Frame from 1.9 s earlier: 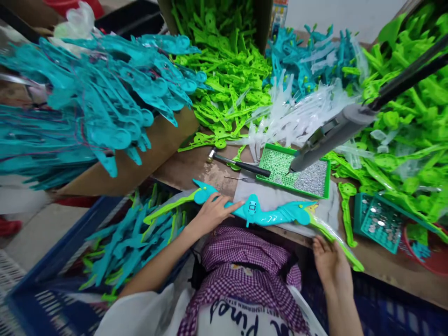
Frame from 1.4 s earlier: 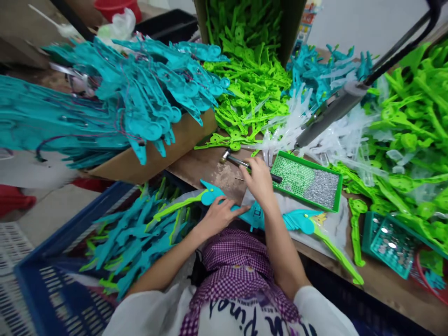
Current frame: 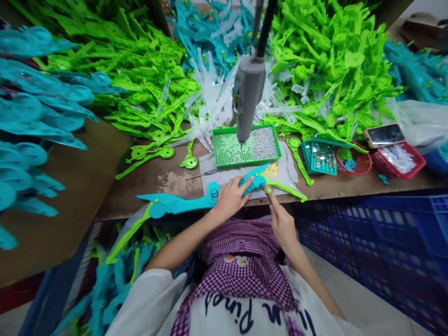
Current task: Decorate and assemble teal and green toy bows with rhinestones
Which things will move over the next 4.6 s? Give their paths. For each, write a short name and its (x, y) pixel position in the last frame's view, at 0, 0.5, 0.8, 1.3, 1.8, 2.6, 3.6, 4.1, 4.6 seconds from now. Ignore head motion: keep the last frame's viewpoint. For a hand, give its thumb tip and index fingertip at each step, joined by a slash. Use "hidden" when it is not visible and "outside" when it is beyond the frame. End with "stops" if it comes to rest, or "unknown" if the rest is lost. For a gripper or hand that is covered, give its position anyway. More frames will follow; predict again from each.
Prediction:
assembled teal and green toy bow: (213, 195) (212, 195) (212, 195) (212, 195) (214, 197) (212, 195) (191, 210) (215, 183) (218, 182)
small black-handled hammer: (272, 203) (278, 201) (291, 198) (297, 205) (253, 205) (174, 205) (177, 171) stops
left hand: (249, 194)/(253, 177) (249, 193)/(252, 178) (249, 193)/(253, 178) (249, 193)/(252, 178) (205, 209)/(200, 198) (123, 228)/(127, 229) (86, 253)/(81, 258) (73, 227)/(64, 239) (179, 205)/(164, 197)
right hand: (272, 210)/(271, 196) (275, 207)/(275, 192) (285, 204)/(286, 189) (298, 209)/(299, 198) unknown

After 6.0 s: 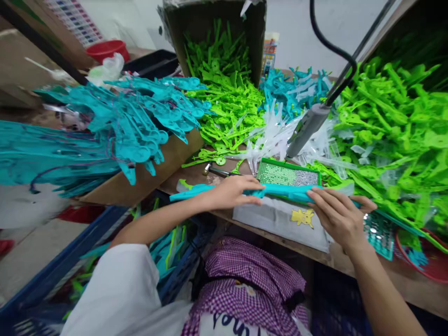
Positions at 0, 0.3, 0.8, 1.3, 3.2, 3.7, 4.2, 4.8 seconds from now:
assembled teal and green toy bow: (262, 190) (252, 188) (248, 187) (253, 185) (175, 277) (152, 275) (127, 302) outside
left hand: (261, 198)/(267, 189) (260, 201)/(264, 189) (206, 191)/(207, 187) (253, 199)/(254, 181) (190, 253)/(193, 241) (150, 276)/(145, 256) (133, 299)/(125, 284) (152, 224)/(143, 213)
right hand: (313, 204)/(307, 191) (309, 197)/(304, 185) (307, 193)/(301, 182) (309, 194)/(304, 183) (288, 256)/(295, 223) (218, 233)/(220, 209) (224, 246)/(227, 237) (228, 248)/(228, 242)

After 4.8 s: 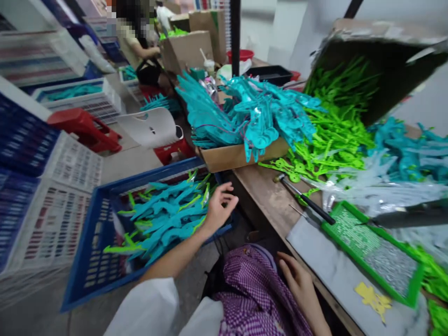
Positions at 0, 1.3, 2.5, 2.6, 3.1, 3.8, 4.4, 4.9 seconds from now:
teal bow half-shell with LED wires: hidden (304, 180) (430, 250) (414, 245) (414, 247) (414, 252) (415, 254) (411, 250)
left hand: (231, 195)/(227, 182) (303, 234)/(298, 222) (397, 302)/(381, 271) (387, 295)/(374, 266) (380, 295)/(373, 268) (373, 296)/(374, 268) (374, 296)/(377, 263) (373, 297)/(384, 259)
right hand: (281, 263)/(276, 256) (336, 238)/(330, 214) (442, 299)/(434, 287) outside outside outside outside (409, 278)/(401, 275)

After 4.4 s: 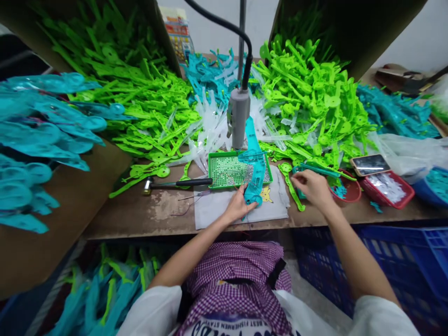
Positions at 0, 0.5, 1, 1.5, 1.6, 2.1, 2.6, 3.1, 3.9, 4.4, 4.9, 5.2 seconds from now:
teal bow half-shell with LED wires: (254, 158) (250, 158) (256, 160) (253, 156) (257, 156) (254, 156) (251, 154) (253, 157) (251, 157) (275, 161) (250, 214) (227, 205)
left hand: (258, 203)/(249, 181) (258, 203)/(247, 176) (257, 203)/(248, 177) (255, 200)/(248, 178) (254, 200)/(249, 181) (254, 200)/(248, 179) (254, 200)/(246, 177) (254, 201)/(247, 179) (254, 201)/(246, 179) (260, 216)/(256, 190) (229, 262)/(231, 249) (221, 231)/(227, 219)
right hand: (290, 179)/(288, 179) (258, 177)/(256, 178) (265, 183)/(259, 179) (265, 191)/(261, 185) (262, 195)/(258, 187) (261, 186)/(257, 180) (279, 173)/(277, 162) (308, 173)/(306, 172) (257, 183)/(252, 179) (273, 183)/(270, 176) (271, 219)/(268, 210) (246, 199)/(244, 193)

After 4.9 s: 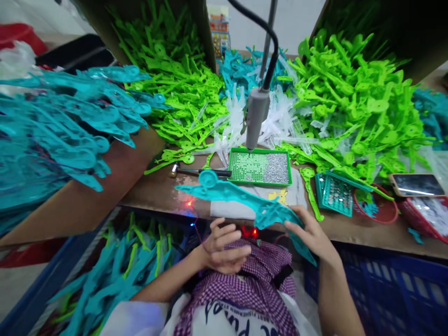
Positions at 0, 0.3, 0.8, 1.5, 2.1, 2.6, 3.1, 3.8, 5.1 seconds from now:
teal bow half-shell with LED wires: (265, 211) (243, 198) (245, 202) (241, 196) stops
left hand: (237, 252)/(241, 240) (235, 221)/(242, 211) (253, 185)/(258, 179) (250, 209)/(252, 203) (243, 215)/(246, 225) (239, 237)/(244, 229) (246, 229)/(248, 227) (235, 191)/(238, 188) (228, 202)/(231, 197)
right hand: (285, 220)/(283, 211) (263, 197)/(261, 190) (249, 209)/(250, 208) (257, 213)/(257, 214) (231, 215)/(226, 201) (270, 197)/(271, 203) (249, 227)/(254, 235) (259, 184)/(254, 181) (267, 181)/(262, 180)

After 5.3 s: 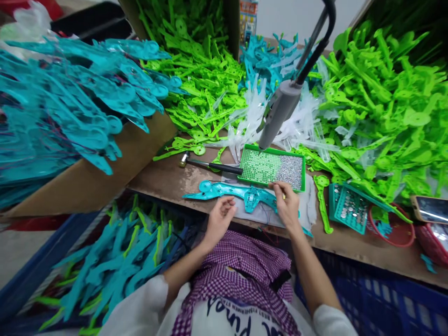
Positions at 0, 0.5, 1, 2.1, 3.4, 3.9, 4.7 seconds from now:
left hand: (235, 206)/(233, 198) (245, 199)/(243, 198) (244, 195)/(239, 193) (247, 201)/(238, 191) (242, 200)/(242, 200) (233, 194)/(232, 195) (192, 181)/(190, 181)
right hand: (279, 186)/(275, 184) (263, 203)/(259, 203) (265, 206)/(265, 209) (260, 202)/(261, 206) (255, 203)/(253, 197) (255, 206)/(250, 205) (266, 224)/(267, 219)

